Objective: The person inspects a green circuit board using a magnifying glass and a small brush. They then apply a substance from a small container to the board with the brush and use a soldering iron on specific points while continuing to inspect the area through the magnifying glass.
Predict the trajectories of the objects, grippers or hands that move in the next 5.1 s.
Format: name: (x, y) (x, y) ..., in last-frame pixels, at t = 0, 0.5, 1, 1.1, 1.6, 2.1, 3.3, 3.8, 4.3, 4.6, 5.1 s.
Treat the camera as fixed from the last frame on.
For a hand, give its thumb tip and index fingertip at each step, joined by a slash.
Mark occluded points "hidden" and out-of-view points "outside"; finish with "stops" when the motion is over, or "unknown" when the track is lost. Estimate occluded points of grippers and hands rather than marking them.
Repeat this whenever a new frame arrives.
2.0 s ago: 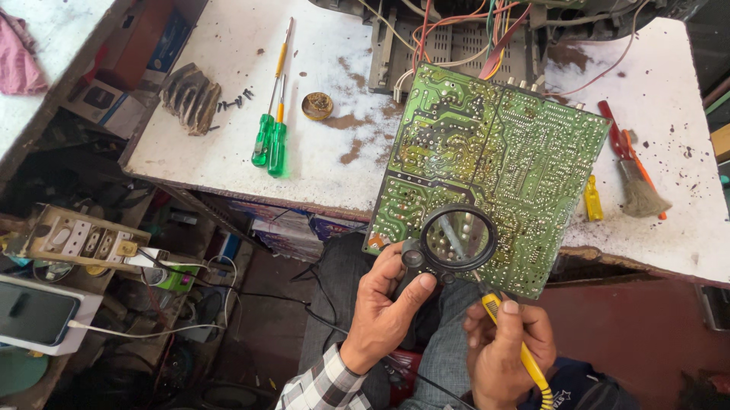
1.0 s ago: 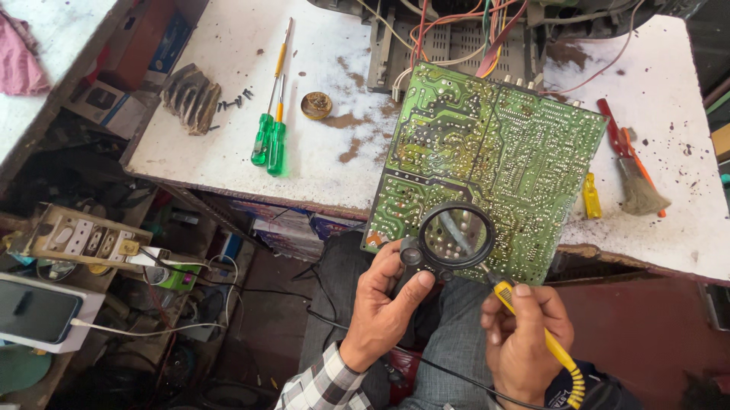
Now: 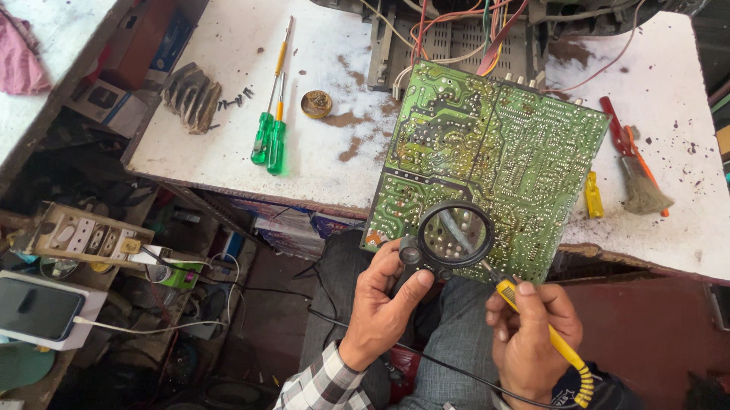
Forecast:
black magnifying glass: (444, 243) (443, 243) (443, 243) (444, 243) (442, 241) (438, 244) (435, 243) (435, 243) (439, 243) (451, 246) (465, 248)
yellow soldering iron: (532, 315) (536, 314) (534, 313) (535, 314) (523, 333) (510, 320) (507, 310) (509, 311) (551, 326) (565, 330) (557, 338)
left hand: (427, 275)/(434, 265) (425, 276)/(433, 263) (425, 276)/(433, 266) (426, 276)/(432, 265) (425, 275)/(433, 264) (420, 276)/(428, 261) (416, 277)/(424, 255) (418, 277)/(425, 256) (422, 275)/(430, 257) (432, 280)/(438, 261) (446, 280)/(452, 264)
right hand: (525, 287)/(519, 293) (527, 285)/(520, 292) (529, 285)/(522, 292) (530, 286)/(523, 293) (519, 306)/(516, 301) (495, 294)/(498, 287) (485, 288)/(493, 275) (490, 288)/(498, 276) (532, 292)/(532, 289) (565, 308)/(555, 295) (548, 317)/(545, 301)

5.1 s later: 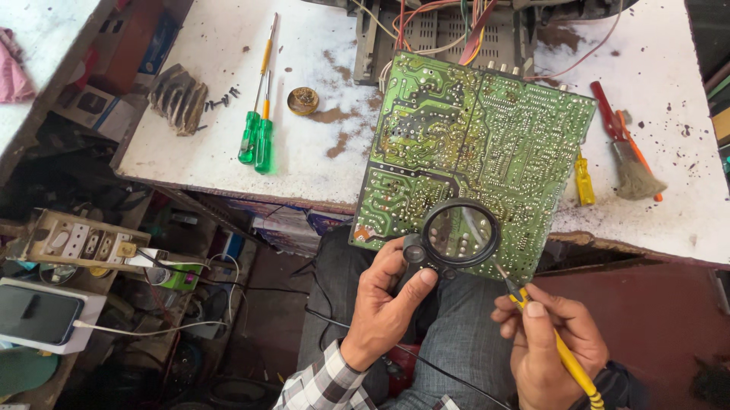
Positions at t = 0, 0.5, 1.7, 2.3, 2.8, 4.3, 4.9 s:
black magnifying glass: (449, 241) (493, 252) (503, 254) (498, 251) (495, 251) stops
yellow soldering iron: (546, 329) (619, 345) (602, 334) (613, 304) (625, 289) (648, 240) (644, 238)
left hand: (431, 274)/(437, 258) (473, 283)/(476, 268) (482, 286)/(484, 272) (476, 283)/(481, 272) (473, 283)/(477, 270) stops
right hand: (537, 308)/(534, 292) (629, 325)/(615, 324) (578, 303)/(576, 295) (580, 278)/(581, 265) (583, 270)/(584, 251) (605, 240)/(591, 225) (600, 238)/(586, 222)

